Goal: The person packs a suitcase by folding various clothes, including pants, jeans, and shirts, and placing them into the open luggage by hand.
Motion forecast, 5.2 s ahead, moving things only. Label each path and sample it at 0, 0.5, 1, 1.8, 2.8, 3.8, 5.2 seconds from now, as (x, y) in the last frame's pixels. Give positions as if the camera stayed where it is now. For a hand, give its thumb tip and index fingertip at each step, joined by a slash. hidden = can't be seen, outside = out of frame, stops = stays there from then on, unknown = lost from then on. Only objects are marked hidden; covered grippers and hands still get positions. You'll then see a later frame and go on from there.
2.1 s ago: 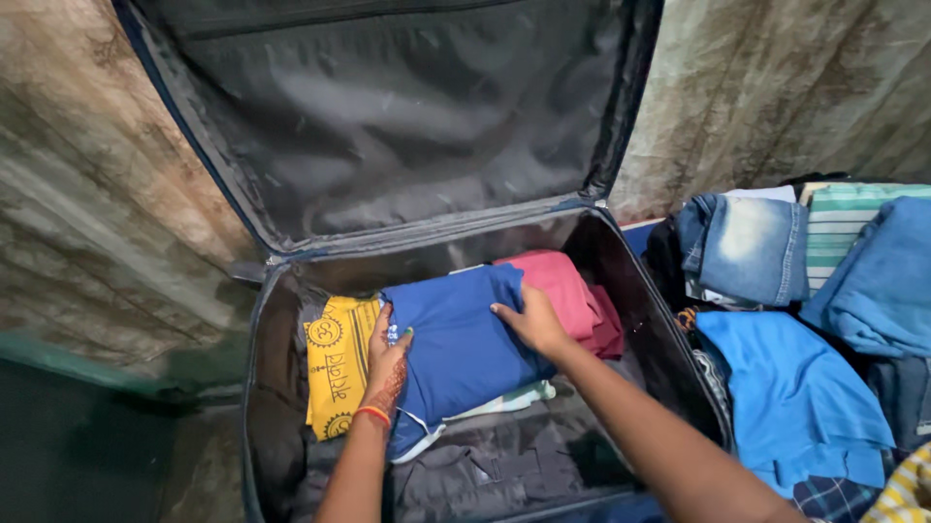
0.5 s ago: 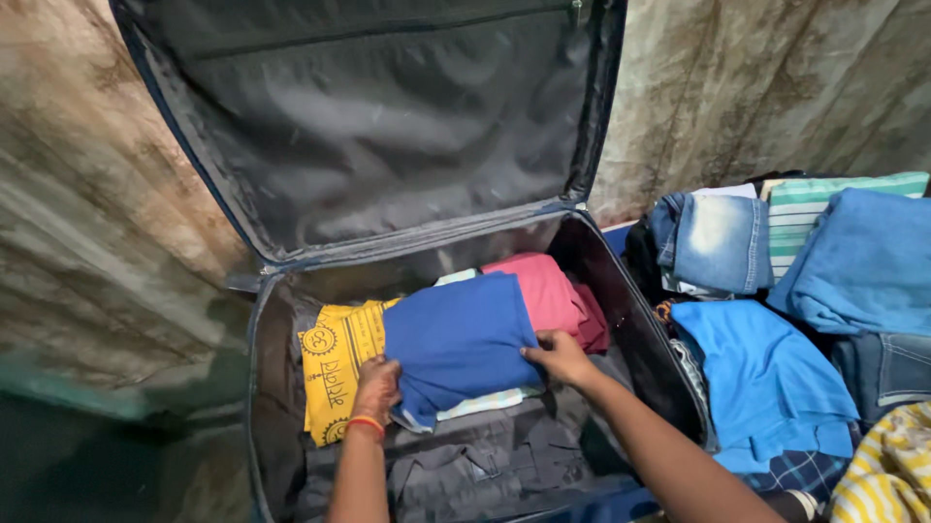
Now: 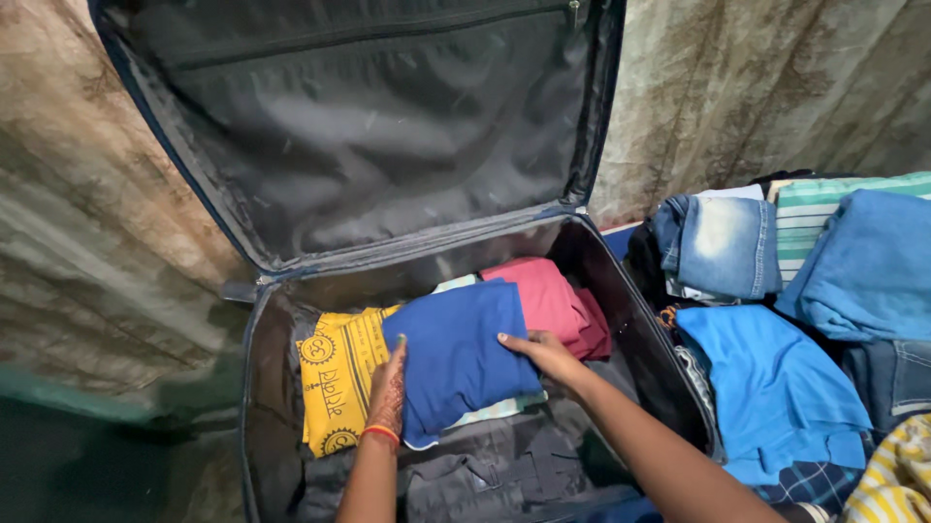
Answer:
navy blue folded pants: (463, 354) (465, 355) (384, 344) (377, 367) (373, 365) (341, 386) (341, 386)
left hand: (401, 339)/(408, 356) (413, 341)/(412, 338) (323, 334)/(334, 333) (339, 349)/(301, 327) (365, 355)/(341, 348) (431, 331)/(430, 313) (729, 300)/(684, 275)
right hand: (506, 342)/(509, 348) (504, 342)/(497, 345) (430, 322)/(419, 323) (421, 345)/(424, 314) (421, 388)/(415, 344) (558, 313)/(538, 297) (742, 309)/(762, 215)

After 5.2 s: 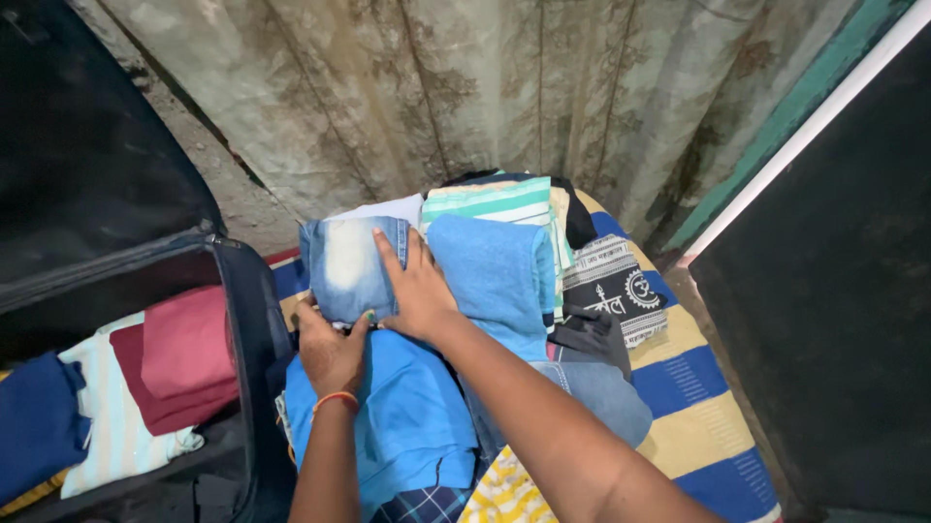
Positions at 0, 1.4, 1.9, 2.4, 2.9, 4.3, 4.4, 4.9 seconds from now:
small faded denim jeans: (354, 267) (303, 271) (277, 292) (281, 293) (201, 244) (297, 408) (301, 398) (319, 352)
left hand: (370, 315)/(316, 295) (214, 269)/(224, 277) (291, 345)/(248, 286) (99, 314)/(198, 309) (99, 354)/(74, 322) (195, 277)/(186, 210) (200, 258)/(216, 213) (117, 232)/(160, 206)
right hand: (379, 323)/(380, 228) (293, 299)/(320, 295) (203, 272)/(250, 292) (289, 226)/(296, 223) (415, 118)/(316, 140) (156, 282)/(142, 200) (159, 299)/(150, 194) (278, 170)/(275, 150)

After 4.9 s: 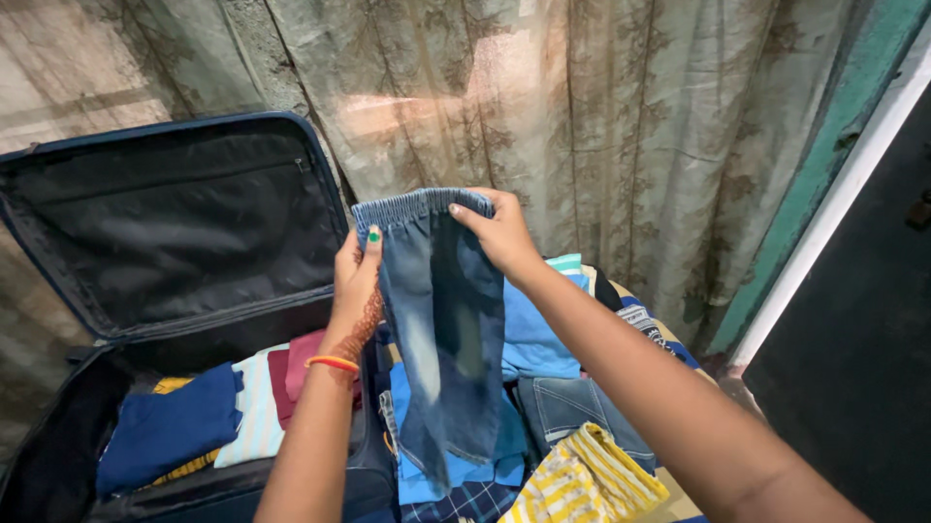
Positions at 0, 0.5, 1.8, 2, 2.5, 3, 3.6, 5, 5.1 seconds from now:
small faded denim jeans: (442, 327) (404, 285) (406, 230) (414, 250) (396, 282) (251, 318) (153, 347) (171, 369) (185, 379)
left hand: (374, 233)/(387, 228) (306, 192)/(319, 194) (321, 142)/(348, 125) (333, 149)/(371, 139) (364, 255)/(363, 244) (194, 266)/(209, 267) (139, 309)/(142, 313) (172, 375)/(169, 353) (187, 383)/(187, 362)
right hand: (453, 210)/(450, 203) (421, 166)/(421, 170) (424, 209)/(434, 166) (408, 238)/(408, 219) (380, 238)/(379, 217) (254, 259)/(258, 250) (179, 291)/(186, 292) (179, 357)/(203, 310) (193, 369)/(219, 328)

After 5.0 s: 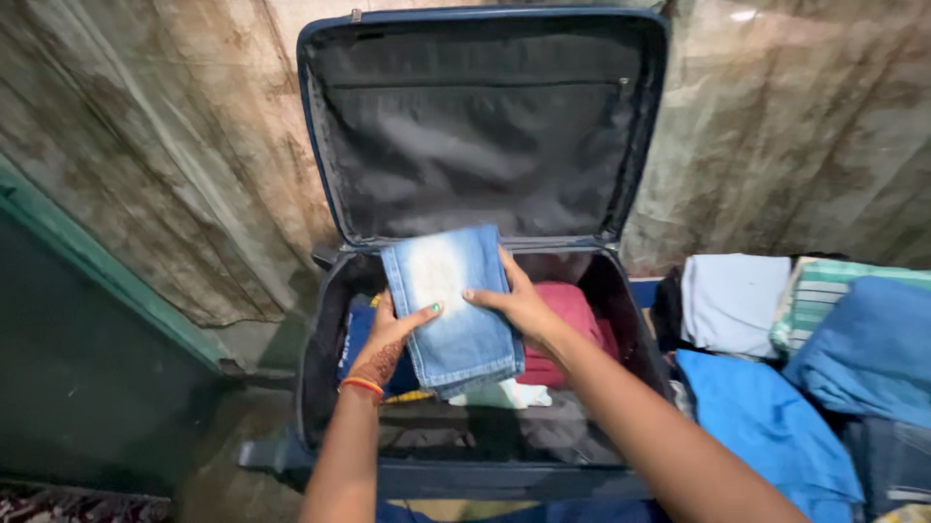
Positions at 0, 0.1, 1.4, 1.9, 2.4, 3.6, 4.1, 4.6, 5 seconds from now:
small faded denim jeans: (452, 308) (446, 315) (421, 308) (416, 320) (396, 342) stops
bright blue number 07 jersey: (768, 433) (768, 433) (768, 433) (768, 433) (768, 433) (768, 433) (768, 433) (768, 433) (790, 450)
left hand: (436, 309)/(422, 279) (434, 315)/(424, 289) (417, 326)/(409, 307) (416, 336)/(403, 318) (420, 314)/(429, 303) (567, 293)/(571, 284) (766, 409)/(708, 364) (785, 420)/(753, 383) (784, 415)/(762, 390)
right hand: (467, 297)/(478, 242) (462, 309)/(473, 261) (417, 351)/(423, 314) (423, 365)/(427, 329) (511, 306)/(499, 306) (657, 327)/(626, 330) (754, 388)/(741, 363) (767, 438)/(756, 382) (765, 430)/(755, 378)

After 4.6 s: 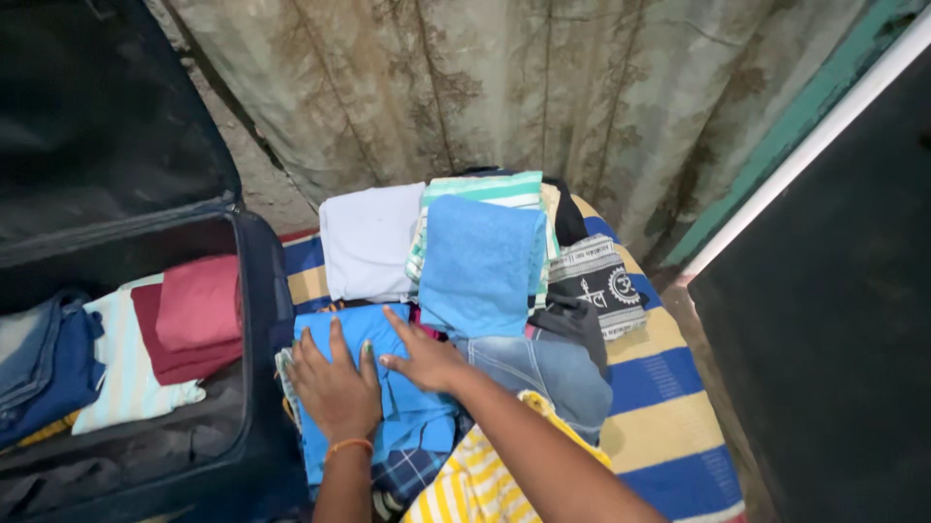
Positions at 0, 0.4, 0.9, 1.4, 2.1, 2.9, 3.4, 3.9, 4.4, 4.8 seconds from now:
bright blue number 07 jersey: (381, 389) (380, 371) (374, 376) (321, 341) (325, 308) (221, 348) (220, 336) (244, 350) (176, 303) (224, 311)
left hand: (372, 344)/(334, 316) (360, 341)/(335, 322) (377, 361)/(333, 333) (295, 330)/(287, 310) (281, 322)/(258, 298) (47, 139)/(9, 59) (43, 159)/(29, 79) (161, 260)/(137, 229) (1, 166)/(12, 195) (70, 231)/outside
right hand: (382, 360)/(387, 307) (381, 353)/(379, 305) (383, 350)/(394, 321) (298, 320)/(309, 279) (355, 211)/(362, 217) (215, 278)/(217, 191) (228, 246)/(207, 93) (281, 150)/(294, 122) (257, 226)/(242, 180) (353, 66)/(346, 71)

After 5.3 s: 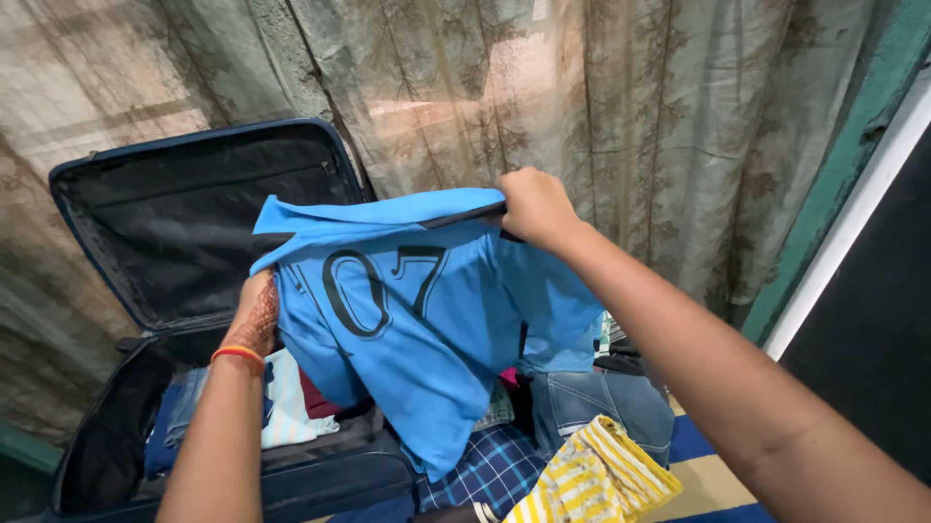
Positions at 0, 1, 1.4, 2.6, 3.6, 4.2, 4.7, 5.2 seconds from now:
bright blue number 07 jersey: (415, 298) (412, 300) (412, 309) (382, 268) (397, 280) (430, 339) (399, 322) (446, 306)
left hand: (273, 245)/(302, 264) (399, 241)/(396, 225) (396, 258)/(392, 248) (291, 240)/(295, 189) (311, 228)/(324, 228) (350, 277)/(376, 285) (330, 292)/(316, 281) (408, 270)/(408, 250)
right hand: (499, 215)/(510, 200) (442, 257)/(429, 233) (403, 281)/(387, 236) (413, 187)/(410, 175) (449, 165)/(429, 176) (469, 270)/(450, 285) (402, 292)/(384, 268) (429, 190)/(419, 211)

